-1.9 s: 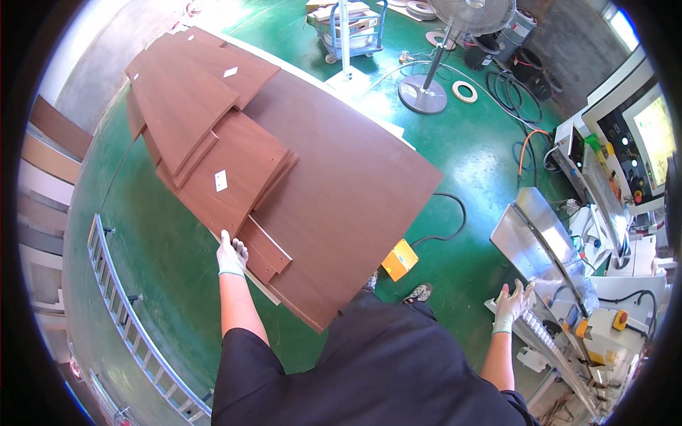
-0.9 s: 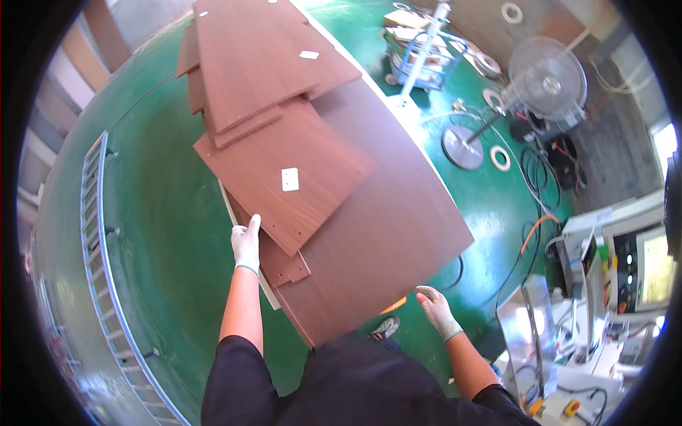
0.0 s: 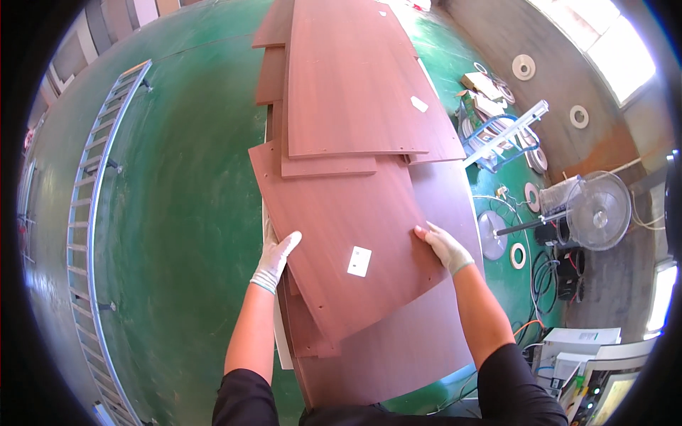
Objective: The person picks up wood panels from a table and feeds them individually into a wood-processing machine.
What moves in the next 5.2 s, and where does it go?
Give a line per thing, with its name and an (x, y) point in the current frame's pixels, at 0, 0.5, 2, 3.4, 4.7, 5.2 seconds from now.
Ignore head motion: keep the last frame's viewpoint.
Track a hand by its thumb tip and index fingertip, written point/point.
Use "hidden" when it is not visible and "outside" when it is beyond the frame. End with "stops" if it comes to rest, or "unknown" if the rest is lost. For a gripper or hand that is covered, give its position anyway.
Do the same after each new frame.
brown wood panel with white label: (346, 234) (352, 239) (389, 401) outside outside hidden
left hand: (294, 231)/(277, 208) (286, 229)/(279, 217) (285, 354)/(276, 345) outside/(412, 418) (366, 405)/(361, 399) (414, 411)/(418, 402)
right hand: (415, 231)/(419, 222) (412, 242)/(415, 224) (418, 364)/(426, 347) outside outside outside

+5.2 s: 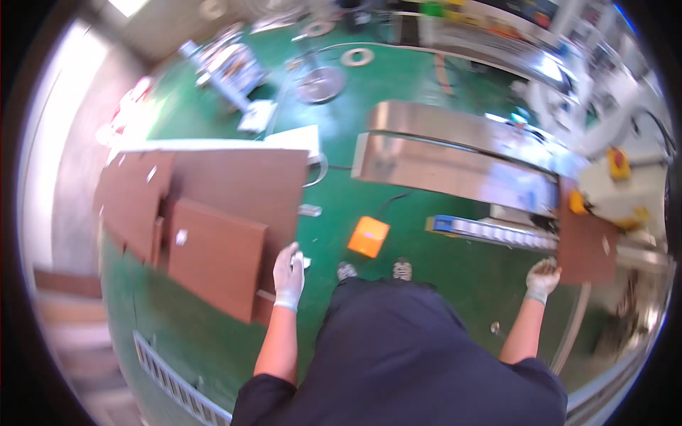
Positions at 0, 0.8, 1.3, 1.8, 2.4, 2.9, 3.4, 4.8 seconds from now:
brown wood panel with white label: (216, 256) (233, 253) (233, 247) (254, 268) (281, 242) (338, 226) (423, 220) (517, 226)
left hand: (297, 258)/(294, 249) (252, 317)/(252, 319) (247, 318)/(253, 319) (276, 322)/(288, 319) (254, 302)/(267, 290) (281, 288)/(289, 281) (348, 263)/(359, 260) (337, 286)/(337, 286)
right hand: (555, 264)/(551, 260) (341, 257)/(342, 258) (324, 276)/(329, 277) (312, 289)/(316, 286) (335, 252)/(338, 256) (414, 266)/(417, 264) (512, 274)/(506, 269) (526, 262)/(522, 253)

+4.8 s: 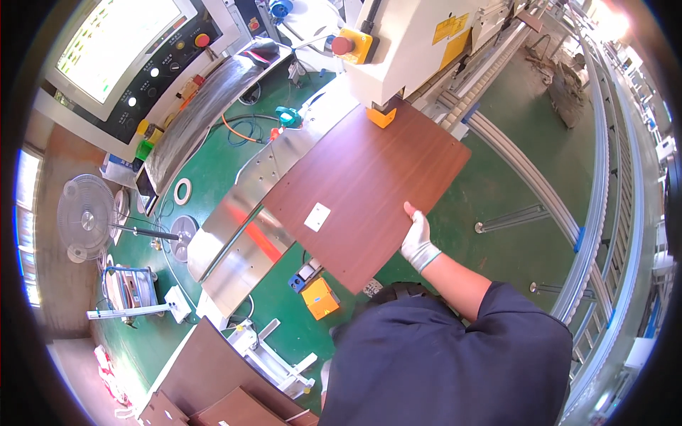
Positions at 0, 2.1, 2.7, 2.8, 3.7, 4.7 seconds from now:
brown wood panel with white label: (368, 192) (332, 349) stops
brown wood panel with white label: (240, 413) (250, 425) (252, 422) (247, 422) (254, 332) (327, 240)
left hand: (327, 362)/(329, 360) outside (306, 407)/(309, 398) (300, 409)/(303, 397) (283, 371)/(281, 358) (328, 333)/(325, 328)
right hand: (406, 205)/(396, 203) outside (272, 390)/(278, 384) (267, 387)/(272, 380) (335, 255)/(338, 258) (338, 274)/(331, 282)

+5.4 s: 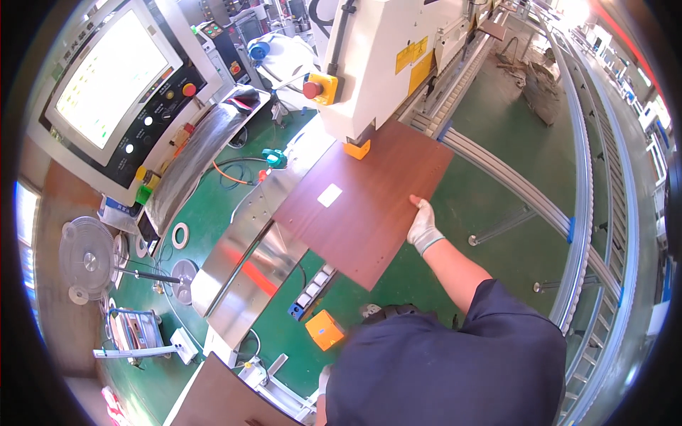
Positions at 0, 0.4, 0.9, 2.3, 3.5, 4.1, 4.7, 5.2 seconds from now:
brown wood panel with white label: (362, 202) (399, 160) (481, 56) (481, 56) (481, 56) (481, 56) (481, 56) hidden
brown wood panel with white label: outside outside outside outside (291, 319) (298, 288) (351, 225) (356, 200)
left hand: (333, 366)/(332, 365) (323, 371)/(323, 368) outside outside (292, 391)/(304, 380) (318, 369)/(320, 368) (320, 371)/(322, 372) (315, 379)/(314, 375)
right hand: (412, 197)/(403, 195) (406, 209)/(396, 210) (315, 348)/(319, 356) outside (403, 246)/(383, 254) (314, 326)/(306, 337) (375, 244)/(366, 245) (416, 191)/(402, 191)

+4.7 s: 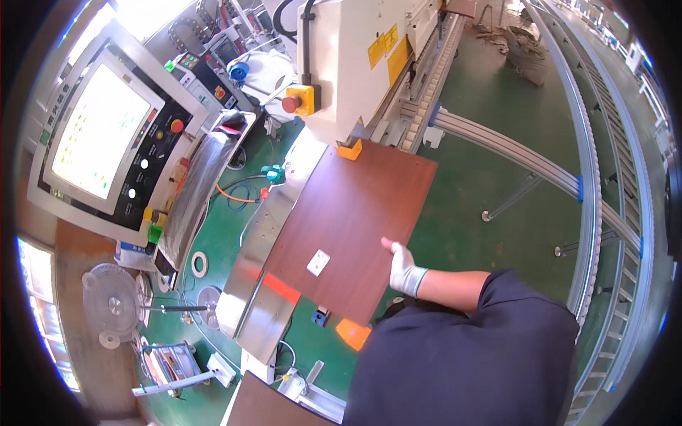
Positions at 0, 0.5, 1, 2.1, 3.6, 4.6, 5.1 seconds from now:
brown wood panel with white label: (352, 229) (354, 202) (358, 295) stops
narrow brown wood strip: hidden outside outside outside (281, 387) (310, 282) (352, 303)
left hand: (355, 372)/(357, 373) (351, 381)/(349, 378) outside (343, 421)/outside (267, 402)/(268, 392) (286, 342)/(275, 325) (298, 379)/(316, 387)
right hand: (384, 240)/(376, 243) (415, 181)/(401, 183) (342, 308)/(343, 317) (330, 407)/(334, 403) (345, 304)/(341, 297) (350, 225)/(343, 202) (363, 215)/(364, 207)

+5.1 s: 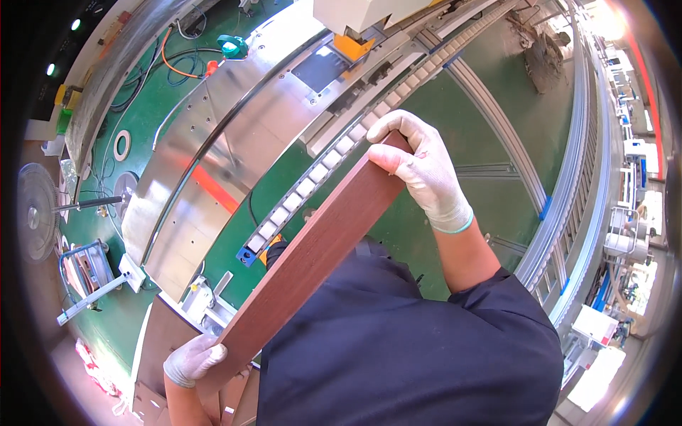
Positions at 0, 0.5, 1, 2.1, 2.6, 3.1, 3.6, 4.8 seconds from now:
narrow brown wood strip: (304, 261) (287, 265) (238, 205) (217, 153) (237, 130) (270, 93) (297, 75) hidden
left hand: (222, 347)/(241, 350) (213, 338)/(234, 349) (206, 289)/(177, 259) (191, 216)/(173, 193) (230, 161)/(216, 138) (251, 135)/(238, 108) (266, 125)/(250, 98) (238, 351)/(229, 360)
right hand: (373, 152)/(375, 139) (361, 135)/(360, 133) (339, 129)/(340, 125) (327, 139)/(336, 144) (330, 143)/(337, 145) (334, 135)/(337, 137) (336, 137)/(340, 139) (241, 270)/(237, 268)

